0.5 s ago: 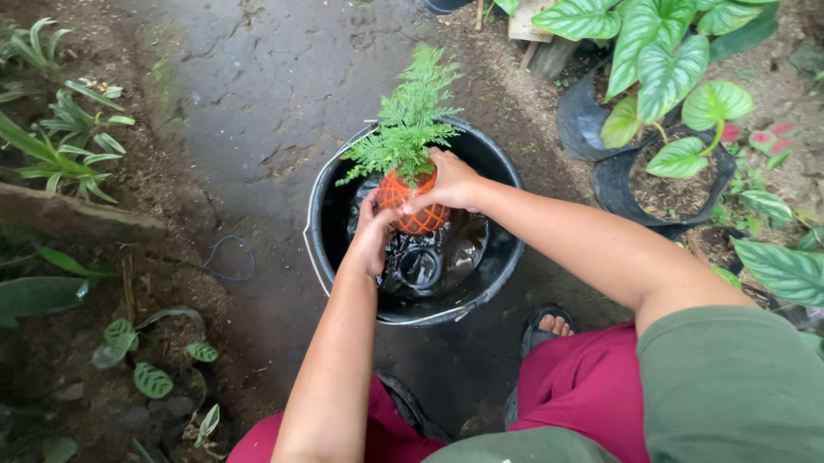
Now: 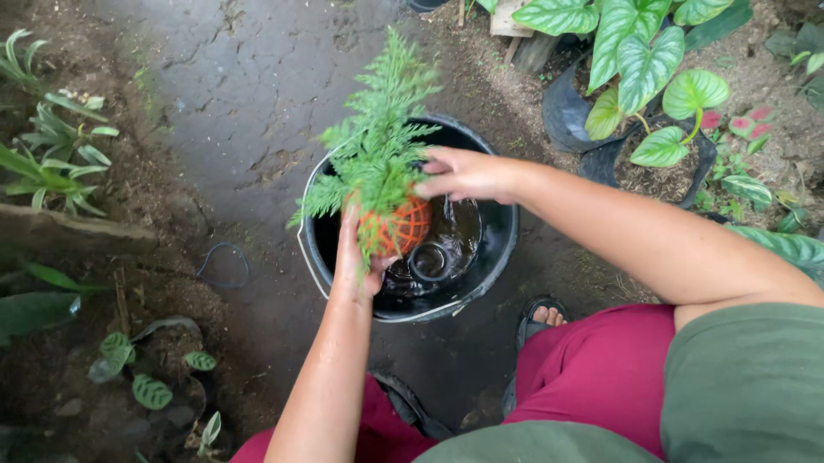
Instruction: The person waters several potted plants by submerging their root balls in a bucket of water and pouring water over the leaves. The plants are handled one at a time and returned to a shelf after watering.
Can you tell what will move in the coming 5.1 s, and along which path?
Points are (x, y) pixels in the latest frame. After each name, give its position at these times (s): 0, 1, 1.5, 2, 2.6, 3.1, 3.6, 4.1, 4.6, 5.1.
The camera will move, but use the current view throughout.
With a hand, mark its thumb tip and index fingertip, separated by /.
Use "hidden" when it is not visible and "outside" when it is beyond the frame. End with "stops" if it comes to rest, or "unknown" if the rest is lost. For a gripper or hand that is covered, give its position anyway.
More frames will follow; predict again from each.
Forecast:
fern in orange netted root ball: (394, 224) (396, 211) (392, 210) (397, 201) (415, 175) (412, 173) (389, 156) (383, 163) (350, 156) (352, 167)
clear plastic cup: (429, 261) (429, 261) (429, 261) (429, 261) (429, 261) (429, 261) (429, 261) (416, 238) (402, 214) (331, 134)
left hand: (350, 205)/(366, 192) (348, 208)/(378, 204) (345, 209)/(379, 199) (345, 196)/(383, 189) (346, 160)/(364, 140) (370, 169)/(371, 137) (334, 148)/(342, 124) (314, 151)/(339, 132) (281, 158)/(317, 140) (284, 161)/(315, 145)
right hand: (422, 202)/(411, 173) (640, 368)/(638, 369) (637, 364)/(637, 369) (571, 236)/(571, 225) (466, 122)/(443, 104) (474, 136)/(449, 110) (438, 219)/(382, 204) (448, 249)/(392, 227) (443, 230)/(403, 178) (407, 166)/(369, 48)

